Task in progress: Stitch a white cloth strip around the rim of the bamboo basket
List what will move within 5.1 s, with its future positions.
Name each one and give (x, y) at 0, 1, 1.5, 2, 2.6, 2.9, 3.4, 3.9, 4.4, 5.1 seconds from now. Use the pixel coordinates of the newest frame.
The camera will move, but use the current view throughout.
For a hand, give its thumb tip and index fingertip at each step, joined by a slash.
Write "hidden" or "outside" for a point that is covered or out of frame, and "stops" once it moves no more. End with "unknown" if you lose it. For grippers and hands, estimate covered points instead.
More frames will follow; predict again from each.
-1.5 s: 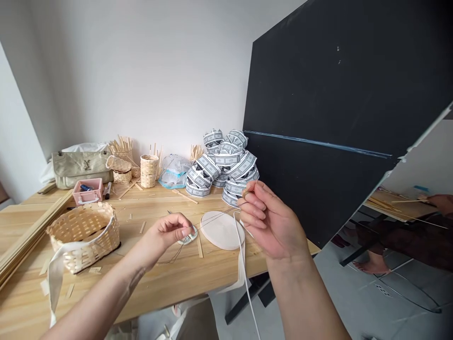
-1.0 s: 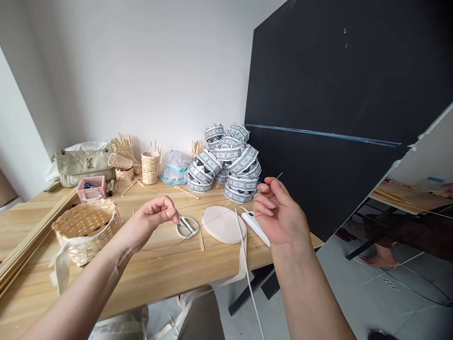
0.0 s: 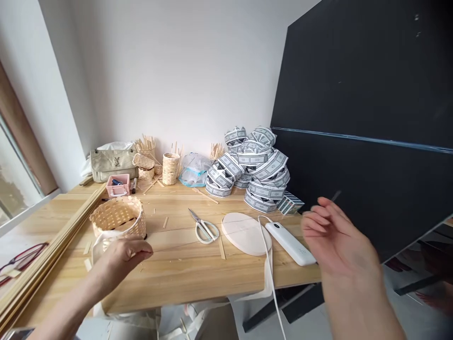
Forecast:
round woven bamboo basket: (118, 222) (118, 222) (118, 222) (118, 222) (118, 222) (118, 222) (118, 222) (129, 226) (145, 229) (145, 222)
white cloth strip: (97, 247) (97, 247) (97, 247) (97, 247) (97, 247) (97, 247) (97, 247) (81, 268) (85, 259) (91, 264)
sewing needle with dark thread: (335, 196) (367, 231) (403, 238) (390, 241) (274, 221) (269, 220) (221, 224) (139, 231) stops
left hand: (150, 246)/(150, 257) (127, 245)/(126, 250) (139, 234)/(139, 240) (138, 241)/(139, 241) (239, 250)/(236, 259) (200, 264)/(201, 276) (118, 238)/(125, 233) (120, 233)/(120, 229) (126, 227)/(128, 225) (134, 227)/(135, 233)
right hand: (316, 203)/(324, 200) (344, 243)/(358, 237) (367, 251)/(391, 245) (363, 246)/(376, 246) (262, 228)/(257, 234) (269, 220)/(269, 224) (221, 214)/(225, 215) (145, 233)/(136, 238) (149, 238)/(136, 233) (152, 240)/(141, 230)

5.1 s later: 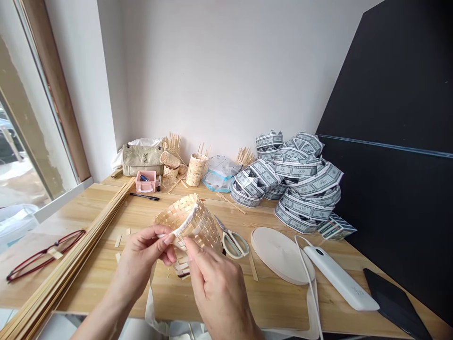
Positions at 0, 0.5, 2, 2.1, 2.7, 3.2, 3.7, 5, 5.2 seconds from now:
round woven bamboo basket: (190, 231) (180, 222) (174, 215) (180, 220) (162, 206) (159, 203) (181, 213) (191, 239) (190, 240)
white cloth strip: (151, 283) (183, 228) (199, 239) (206, 239) (186, 233) (188, 230) (156, 252) (151, 304) (148, 304)
sewing needle with dark thread: (180, 241) (181, 241) (194, 254) (194, 254) (190, 251) (219, 262) (186, 245) hidden hidden
left hand: (177, 235)/(175, 239) (172, 240)/(175, 243) (180, 258)/(191, 254) (182, 260)/(194, 256) (171, 244)/(177, 242) (172, 246)/(173, 241) (180, 258)/(190, 254) (184, 249)/(186, 258) (184, 248)/(185, 258)
right hand: (197, 253)/(182, 238) (198, 256)/(181, 241) (202, 262)/(192, 248) (202, 262)/(190, 246) (220, 247)/(207, 239) (235, 247)/(233, 248) (194, 242)/(191, 255) unknown

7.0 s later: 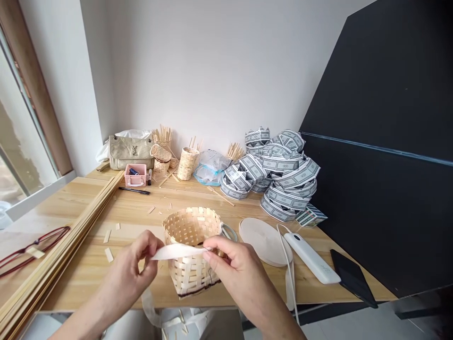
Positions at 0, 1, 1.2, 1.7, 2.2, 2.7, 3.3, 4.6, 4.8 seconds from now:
round woven bamboo basket: (193, 250) (189, 265) (186, 265) (185, 267) (186, 265) (182, 247) (172, 241) (172, 237) (172, 237)
white cloth strip: (177, 251) (188, 253) (186, 253) (186, 254) (187, 254) (185, 247) (173, 263) (180, 268) (180, 267)
left hand: (159, 257)/(154, 256) (173, 241)/(170, 245) (172, 239)/(169, 244) (171, 239)/(172, 251) (172, 240)/(181, 254) (174, 238)/(172, 256) (161, 257)/(173, 259) (175, 264)/(173, 272) (174, 263)/(173, 271)
right hand: (207, 253)/(203, 261) (209, 259)/(207, 268) (207, 260)/(206, 269) (207, 259)/(206, 269) (205, 257)/(204, 267) (200, 250)/(194, 256) (185, 262)/(180, 271) (182, 272)/(177, 271) (181, 270)/(177, 269)

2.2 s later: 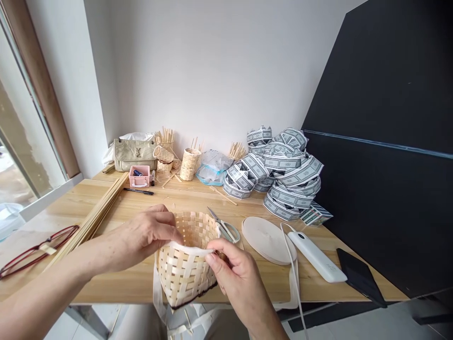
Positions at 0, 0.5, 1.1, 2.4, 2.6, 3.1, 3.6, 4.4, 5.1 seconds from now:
round woven bamboo basket: (188, 259) (184, 243) (175, 238) (175, 235) (175, 234) (174, 234) (176, 233) (184, 232) (178, 229)
white cloth strip: (189, 249) (187, 243) (176, 259) (183, 264) (183, 263) (183, 264) (184, 265) (191, 275) (179, 278)
left hand: (174, 235)/(183, 249) (177, 234)/(175, 251) (165, 253)/(176, 255) (178, 259)/(177, 267) (177, 258)/(176, 267) (167, 260)/(182, 268) (179, 263)/(181, 267) (162, 279)/(178, 278) (156, 278)/(170, 280)
right hand: (207, 252)/(205, 262) (201, 246)/(196, 251) (188, 258)/(183, 266) (185, 268)/(181, 267) (184, 265)/(180, 265) (184, 263)/(182, 271) (184, 265)/(180, 271) (220, 267)/(220, 289) (207, 269)/(207, 286)

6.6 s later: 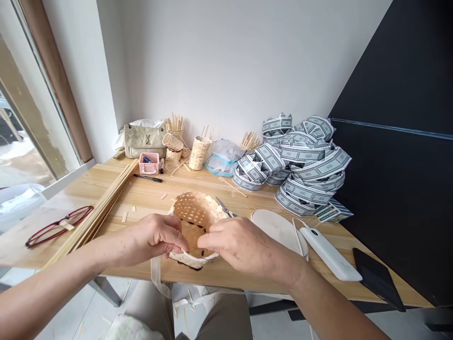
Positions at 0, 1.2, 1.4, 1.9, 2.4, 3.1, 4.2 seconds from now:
round woven bamboo basket: (197, 227) (197, 217) (195, 211) (192, 203) (189, 189) (163, 176) (176, 186)
white cloth strip: (188, 259) (159, 266) (158, 263) (156, 264) (156, 259) (143, 234) (149, 248)
sewing needle with dark thread: (212, 268) (212, 268) (212, 268) (198, 251) (184, 231) (202, 242) (181, 203)
left hand: (182, 246)/(189, 259) (185, 238)/(195, 252) (182, 233)/(190, 248) (182, 229)/(192, 241) (175, 226)/(193, 226) (151, 196)/(166, 190) (171, 204)/(178, 202)
right hand: (210, 242)/(213, 256) (198, 240)/(192, 236) (196, 240)/(185, 230) (192, 236)/(171, 209) (188, 229)/(172, 206) (206, 258)/(199, 251) (174, 217)/(170, 223)

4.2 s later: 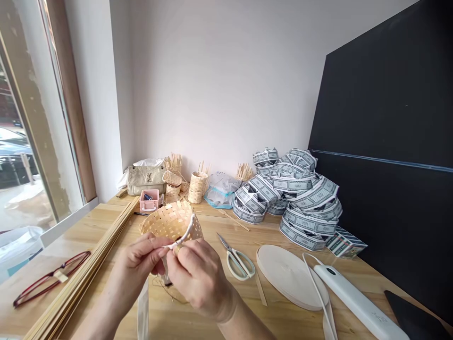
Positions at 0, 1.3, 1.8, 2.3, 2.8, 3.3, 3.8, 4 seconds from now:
round woven bamboo basket: (172, 229) (140, 219) (191, 242) (193, 242) (165, 221) (178, 227) (183, 233) (191, 239)
white cloth strip: (144, 300) (107, 312) (144, 312) (147, 317) (193, 242) (206, 251) (208, 256) (165, 272)
sewing needle with dark thread: (172, 251) hidden (177, 252) (184, 252) (190, 268) (199, 269) (200, 268) (199, 274)
left hand: (167, 248)/(174, 245) (134, 230)/(139, 228) (169, 248)/(172, 250) (176, 248)/(178, 256) (174, 258)/(183, 254) (185, 268)/(192, 263) (185, 272)/(197, 267) (189, 282)/(201, 279)

